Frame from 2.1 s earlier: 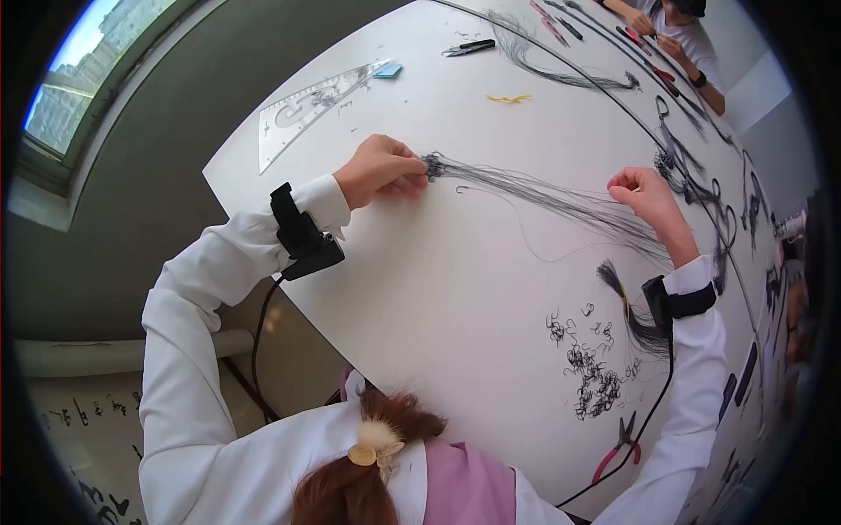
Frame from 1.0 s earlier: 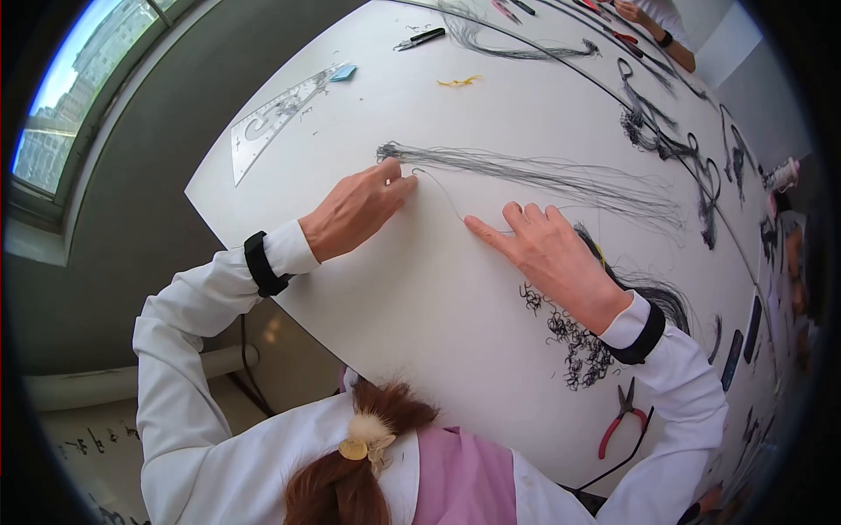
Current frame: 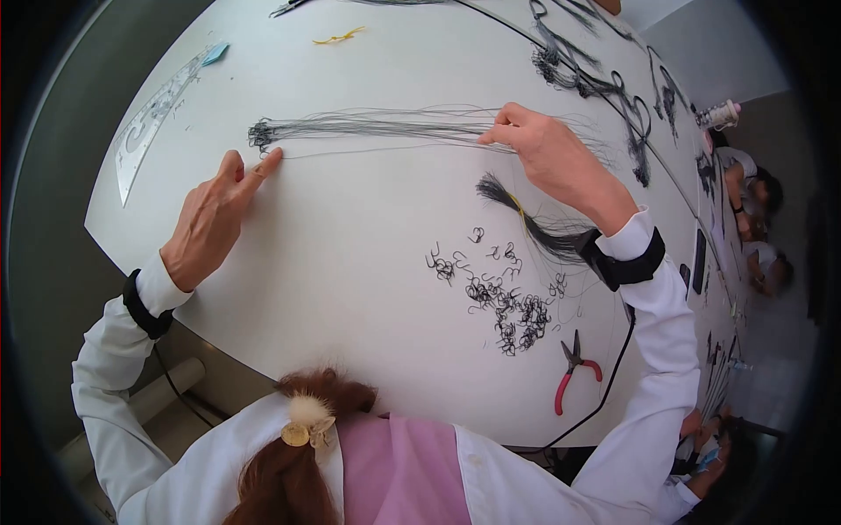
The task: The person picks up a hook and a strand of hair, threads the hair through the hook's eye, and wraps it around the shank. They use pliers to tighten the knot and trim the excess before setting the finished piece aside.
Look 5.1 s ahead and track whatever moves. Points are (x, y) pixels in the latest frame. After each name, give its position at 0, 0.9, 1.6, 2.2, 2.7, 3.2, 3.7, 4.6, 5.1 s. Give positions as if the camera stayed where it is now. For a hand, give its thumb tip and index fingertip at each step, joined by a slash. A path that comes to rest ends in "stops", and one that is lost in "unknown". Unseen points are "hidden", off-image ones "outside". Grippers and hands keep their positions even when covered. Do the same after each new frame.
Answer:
hook tied with a black strand: (374, 150) (388, 147) (396, 154) stops
bundle of black strands with yellow tie: (557, 244) (557, 244) (558, 240) (567, 245) (567, 245) (567, 245) (618, 261) (569, 252) (575, 251)
stray black strand: hidden hidden (520, 233) (516, 138) (546, 116) (523, 107) (447, 78) stops
left hand: (234, 186)/(275, 149) (252, 155)/(264, 136) (484, 224)/(505, 183) (515, 150)/(531, 130) (503, 143)/(510, 127) (518, 142)/(512, 136) (507, 231)/(522, 213) (531, 212)/(525, 211) (535, 215)/(530, 217)
right hand: (518, 143)/(484, 131) (551, 227)/(548, 217) (519, 175)/(530, 186) (523, 148)/(523, 159) (592, 149)/(594, 132) (566, 230)/(559, 219) (537, 239)/(543, 231) (562, 230)/(564, 230) (579, 235)/(580, 236)

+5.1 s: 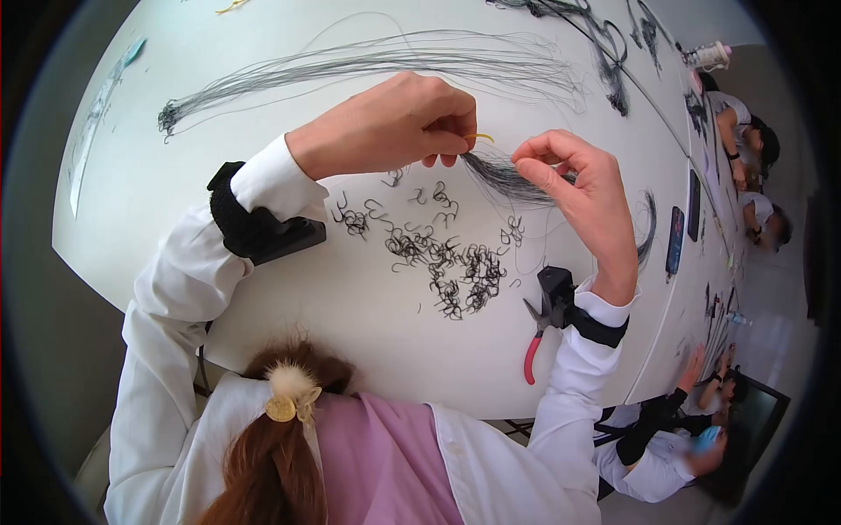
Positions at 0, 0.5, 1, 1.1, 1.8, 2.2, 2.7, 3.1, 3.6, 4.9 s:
bundle of black strands with yellow tie: (526, 186) (517, 185) (543, 193) (554, 192) (531, 212) stops
single black strand: hidden (509, 176) (545, 164) (581, 153) (631, 173) (594, 152) (660, 117) (540, 252) (446, 242) (501, 226)
left hand: (458, 142)/(453, 147) (457, 137)/(453, 139) (461, 156)/(454, 151) (460, 145)/(450, 144) (507, 226)/(542, 148) (542, 121)/(511, 137) outside (468, 227)/(468, 227) (411, 240)/(410, 239) (402, 257)/(406, 251)
right hand: (524, 164)/(528, 166) (520, 175)/(523, 173) (560, 168)/(568, 170) (609, 163)/(614, 171) (658, 189)/(653, 196) (636, 173)/(631, 180) (721, 202)/(713, 204) (657, 241)/(654, 176) (458, 250)/(470, 245) (514, 235)/(523, 229)

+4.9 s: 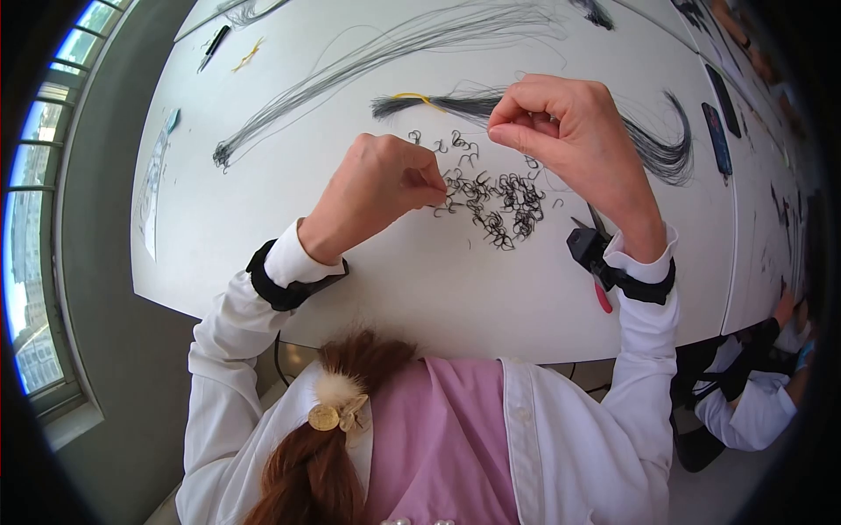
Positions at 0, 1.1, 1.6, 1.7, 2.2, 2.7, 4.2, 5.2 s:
single black strand: (489, 129) (492, 115) (479, 122) (480, 125) (484, 151) (498, 78) (516, 122) (519, 164)
small black fishing hook: (447, 196) (476, 153) (475, 128) (479, 131) (481, 152) (487, 79) (507, 137) (511, 172)
left hand: (432, 196)/(434, 190) (457, 156)/(451, 153) (459, 137)/(452, 136) (463, 141)/(454, 135) (483, 158)/(469, 173) (473, 78)/(474, 89) (507, 140)/(496, 156) (519, 190)/(501, 192)
right hand: (502, 132)/(511, 127) (504, 115)/(512, 115) (488, 121)/(490, 114) (491, 121)/(495, 118) (492, 139)/(494, 134) (518, 87)/(491, 57) (521, 103)/(528, 93) (531, 181)/(505, 142)

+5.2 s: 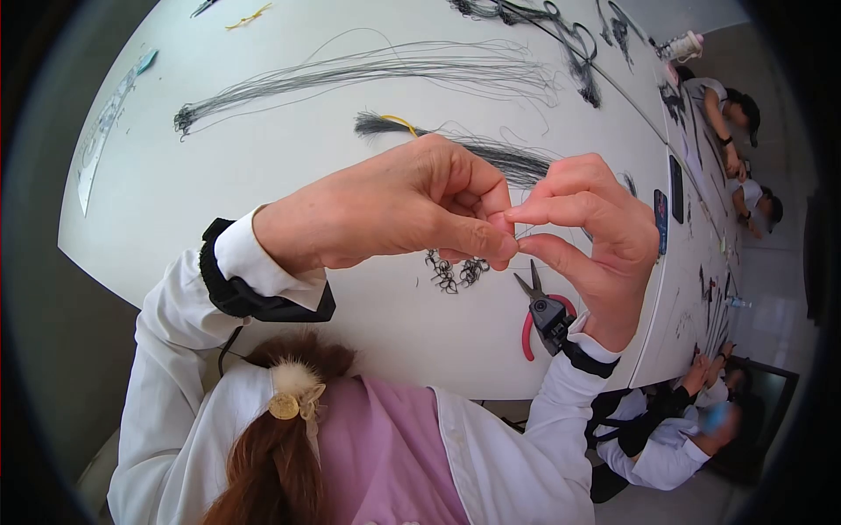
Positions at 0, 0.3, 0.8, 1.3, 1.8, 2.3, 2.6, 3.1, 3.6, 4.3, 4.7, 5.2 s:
single black strand: (520, 234) (516, 228) (522, 209) (522, 201) (526, 196) (554, 198) (570, 222) (584, 200) (526, 190) (507, 188) stops
small black fishing hook: (515, 240) (515, 234) (519, 211) (516, 205) (518, 164) (517, 197) (500, 189) (501, 201) (504, 191) stops
left hand: (518, 258)/(500, 255) (516, 254)/(496, 255) (516, 217)/(502, 218) (504, 211)/(500, 221) (512, 161)/(498, 168) (511, 193)/(494, 200) (498, 187)/(477, 195) (476, 203)/(468, 208) (478, 190)/(470, 189) (475, 191)/(478, 186) (472, 195)/(479, 187) (475, 198)/(480, 191)
right hand: (518, 245)/(516, 212) (521, 234)/(524, 218) (534, 210)/(538, 201) (523, 206)/(533, 188) (547, 178)/(539, 139) (635, 189)/(619, 161) (682, 241)/(679, 221) (684, 225)/(675, 217) (548, 185)/(552, 168) (538, 238)/(531, 181) (540, 242)/(528, 182) (532, 234)/(527, 183)

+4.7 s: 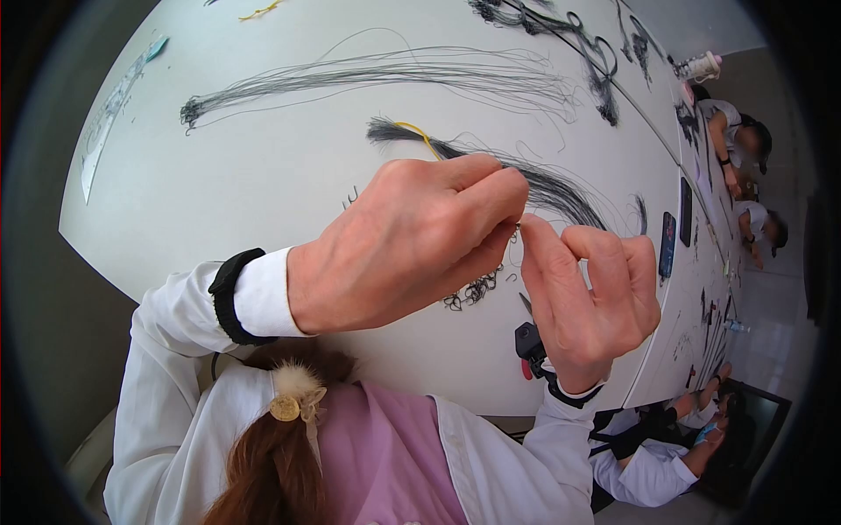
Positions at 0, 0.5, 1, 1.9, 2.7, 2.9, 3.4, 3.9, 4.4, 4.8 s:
single black strand: (520, 223) (518, 227) (526, 236) (520, 233) (535, 248) (551, 226) (535, 244) (533, 241) (527, 251) (532, 238)
small black fishing hook: (516, 224) (514, 229) (523, 237) (520, 234) (535, 248) (528, 219) (522, 236) (535, 259) (529, 254) (530, 241)
left hand: (485, 229)/(493, 224) (488, 232)/(494, 227) (483, 240)/(496, 235) (492, 232)/(495, 228) (505, 253)/(501, 253) (496, 225)/(497, 225) (471, 233)/(498, 231) (489, 267)/(512, 266) (493, 256)/(501, 260) (486, 238)/(498, 240)
right hand: (550, 280)/(545, 221) (542, 272)/(544, 222) (521, 245)/(536, 227) (524, 241)/(534, 236) (528, 241)/(530, 230) (506, 254)/(511, 242) (539, 281)/(565, 253) (540, 241)/(551, 236) (504, 260)/(508, 235) (537, 254)/(548, 237)

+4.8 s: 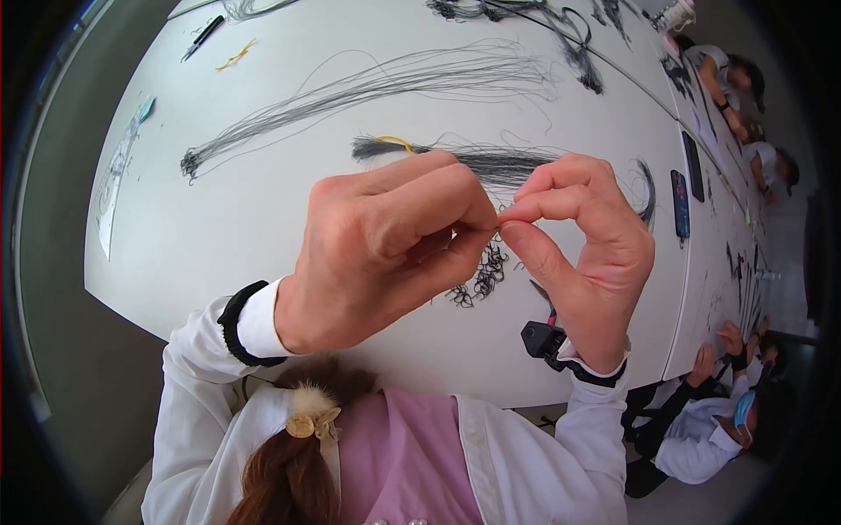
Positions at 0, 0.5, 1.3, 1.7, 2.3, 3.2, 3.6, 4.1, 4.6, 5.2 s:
single black strand: (501, 223) (496, 218) (480, 220) (508, 231) (507, 233) (491, 231) (509, 226) (506, 237) (473, 234) (502, 222)
small black fishing hook: (497, 227) (491, 218) (484, 204) (502, 234) (511, 242) (490, 212) (503, 242) (499, 223) (485, 208) (500, 239)
left hand: (455, 232)/(462, 232) (457, 232)/(457, 230) (449, 220)/(444, 218) (455, 240)/(465, 239) (464, 248)/(467, 250) (451, 217)/(454, 222) (466, 246)/(465, 242) (458, 229)/(459, 230) (450, 212)/(452, 210) (471, 245)/(462, 242)
right hand: (511, 238)/(518, 219) (499, 225)/(509, 211) (507, 249)/(498, 242) (525, 246)/(531, 226) (510, 233)/(518, 223) (520, 260)/(514, 251) (522, 220)/(534, 205) (478, 233)/(479, 232) (484, 248)/(488, 246) (512, 221)/(527, 208)

